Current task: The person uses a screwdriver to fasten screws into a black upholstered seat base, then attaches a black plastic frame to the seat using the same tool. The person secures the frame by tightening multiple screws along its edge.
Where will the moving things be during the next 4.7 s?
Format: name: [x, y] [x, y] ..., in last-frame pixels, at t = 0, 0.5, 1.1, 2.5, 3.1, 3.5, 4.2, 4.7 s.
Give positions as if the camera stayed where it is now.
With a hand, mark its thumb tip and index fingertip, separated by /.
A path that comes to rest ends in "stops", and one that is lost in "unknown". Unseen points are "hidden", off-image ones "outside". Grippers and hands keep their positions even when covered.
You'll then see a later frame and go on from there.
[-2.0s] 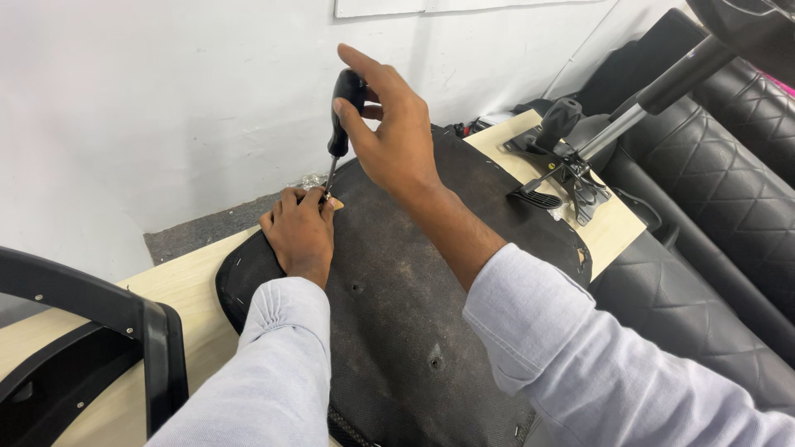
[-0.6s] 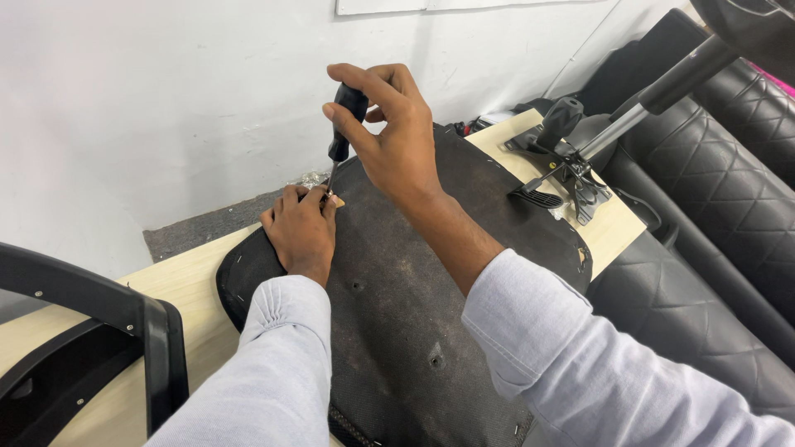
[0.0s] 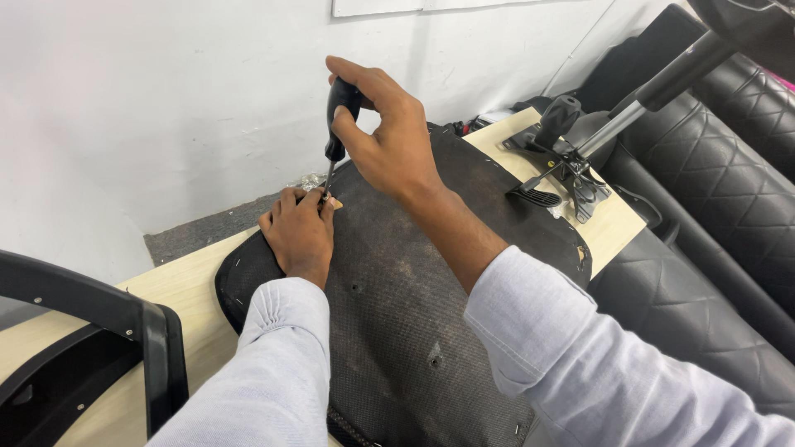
black-handled screwdriver: [337, 140] [341, 146] [401, 179] [348, 363] [337, 360] [343, 354] [341, 363] [410, 298]
black plastic armrest frame: [106, 312] [106, 312] [106, 312] [106, 312] [106, 312] [106, 312] outside [138, 386]
black upholstered seat base: [409, 292] [409, 292] [409, 292] [447, 321] [434, 321] [450, 314] [474, 341] [474, 341]
metal screw: [325, 196] [323, 201] hidden [192, 409] [216, 404] hidden hidden hidden
left hand: [331, 202]/[319, 195] [329, 200]/[320, 194] [324, 207]/[324, 194] [213, 409]/[199, 374] [266, 403]/[276, 388] [254, 388]/[256, 383] [171, 383]/[138, 358] [290, 361]/[279, 328]
right hand: [335, 105]/[325, 52] [339, 133]/[344, 76] [428, 156]/[441, 131] [364, 397]/[373, 359] [351, 390]/[355, 355] [360, 385]/[360, 353] [362, 395]/[359, 363] [416, 328]/[414, 307]

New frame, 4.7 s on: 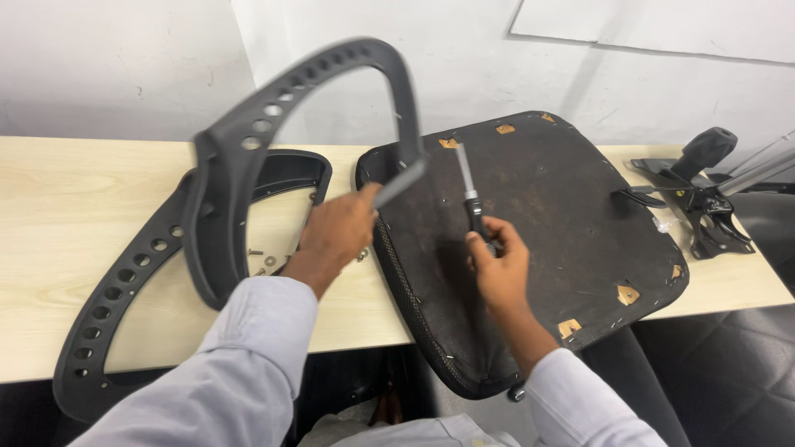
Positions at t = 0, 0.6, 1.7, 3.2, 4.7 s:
black-handled screwdriver: [475, 211] [541, 191] [478, 204] [462, 199] [450, 205]
black plastic armrest frame: [298, 161] [402, 176] [426, 186] [441, 188] [439, 191]
left hand: [374, 213]/[376, 192] [427, 237]/[436, 222] [420, 279]/[432, 237] [422, 273]/[436, 250] [410, 265]/[437, 253]
right hand: [471, 235]/[475, 222] [558, 212]/[567, 203] [481, 192]/[505, 153] [458, 189]/[471, 153] [438, 198]/[446, 163]

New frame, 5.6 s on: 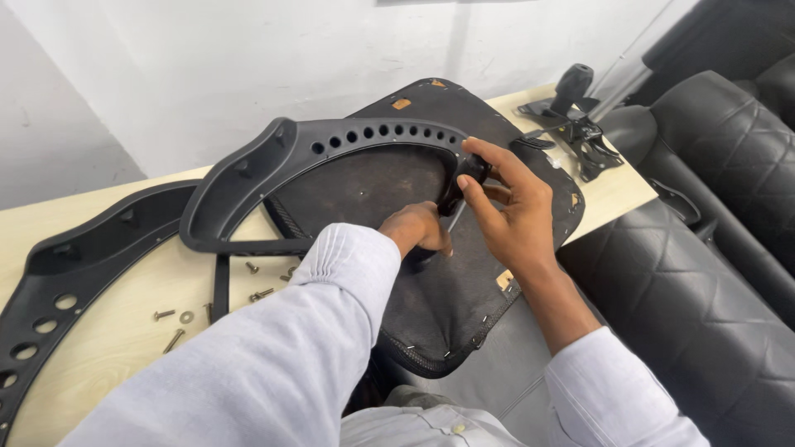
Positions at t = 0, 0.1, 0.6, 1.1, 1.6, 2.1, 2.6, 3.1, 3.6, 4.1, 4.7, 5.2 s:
black-handled screwdriver: [453, 195] [456, 190] [467, 184] [473, 195] [477, 189] [477, 183] [461, 182] [463, 190] [472, 190] [459, 191] [446, 181] [445, 180]
black plastic armrest frame: [325, 189] [324, 189] [327, 194] [326, 197] [332, 200] [333, 196] [334, 204] [329, 204] [331, 203] [330, 199] [325, 194] [325, 194]
left hand: [448, 252]/[435, 226] [454, 246]/[440, 227] [443, 250]/[432, 239] [448, 252]/[434, 246] [459, 260]/[434, 237] [457, 256]/[442, 243] [460, 259]/[448, 241] [451, 260]/[434, 237] [452, 259]/[433, 232] [448, 256]/[432, 243] [442, 250]/[428, 242] [438, 248]/[426, 232]
right hand: [461, 182]/[466, 144] [456, 178]/[462, 140] [466, 177]/[474, 136] [465, 177]/[481, 140] [466, 177]/[474, 149] [479, 182]/[484, 143] [465, 171]/[465, 142] [477, 182]/[480, 144] [479, 181]/[488, 134] [456, 184]/[462, 151] [452, 166]/[448, 135] [459, 166]/[452, 127]

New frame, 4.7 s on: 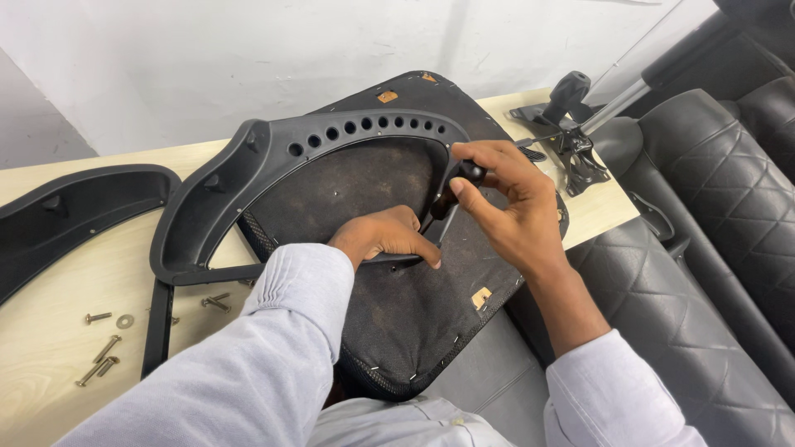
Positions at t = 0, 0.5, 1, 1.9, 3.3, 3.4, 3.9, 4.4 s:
black plastic armrest frame: [308, 195] [308, 194] [301, 196] [299, 200] [299, 207] [298, 208] [305, 211] [310, 218]
left hand: [432, 267]/[416, 254] [427, 264]/[415, 243] [427, 261]/[421, 252] [435, 260]/[413, 227] [431, 262]/[418, 245] [430, 263]/[415, 245] [448, 252]/[436, 233] [459, 262]/[449, 265]
right hand: [454, 183]/[453, 148] [461, 183]/[458, 139] [447, 192]/[456, 154] [457, 203]/[455, 165] [427, 198]/[445, 161] [424, 195]/[440, 160] [414, 194]/[427, 161] [423, 197]/[434, 159]

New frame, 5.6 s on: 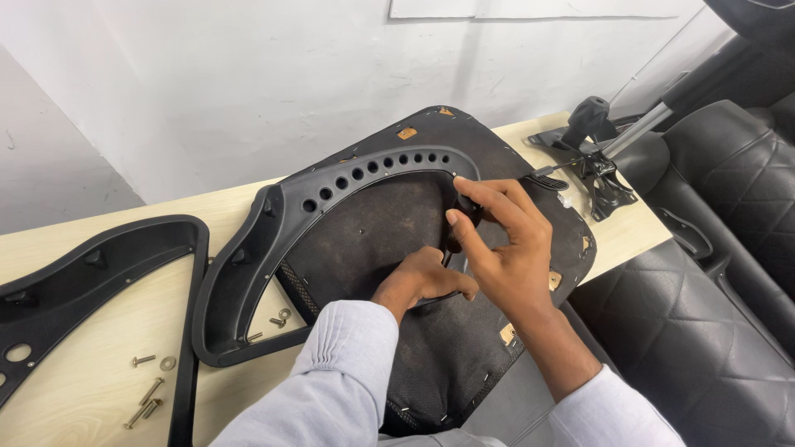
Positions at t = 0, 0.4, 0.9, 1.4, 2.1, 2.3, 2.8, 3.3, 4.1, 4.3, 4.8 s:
left hand: [464, 301]/[439, 261] [461, 300]/[434, 260] [459, 298]/[438, 271] [454, 294]/[438, 274] [455, 296]/[442, 281] [458, 296]/[443, 278] [460, 297]/[434, 263] [458, 298]/[441, 274] [459, 299]/[446, 282] stops
right hand: [451, 215]/[458, 184] [448, 215]/[458, 180] [459, 218]/[464, 183] [464, 220]/[465, 184] [464, 219]/[471, 180] [456, 227]/[462, 191] [457, 225]/[465, 202] [474, 214]/[478, 189] [457, 225]/[463, 197] [461, 223]/[476, 197] [469, 224]/[476, 199]

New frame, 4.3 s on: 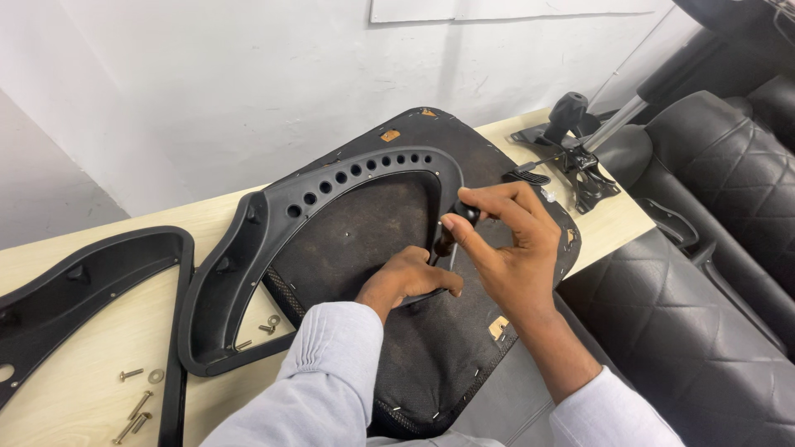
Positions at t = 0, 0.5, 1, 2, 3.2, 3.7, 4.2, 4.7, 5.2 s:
black-handled screwdriver: [447, 237] [447, 239] [445, 237] [448, 236] [444, 241] [445, 240] [454, 241] [456, 241] [463, 238]
left hand: [454, 296]/[441, 282] [453, 295]/[440, 282] [456, 294]/[438, 275] [453, 297]/[430, 268] [447, 297]/[429, 275] [451, 299]/[436, 281] [453, 302]/[423, 262] [451, 300]/[425, 265] [449, 302]/[418, 262]
right hand: [448, 221]/[461, 194] [455, 222]/[460, 197] [445, 225]/[451, 193] [458, 220]/[456, 191] [443, 222]/[449, 194] [457, 224]/[449, 194] [464, 226]/[461, 195] [453, 226]/[460, 196] [468, 221]/[471, 187]

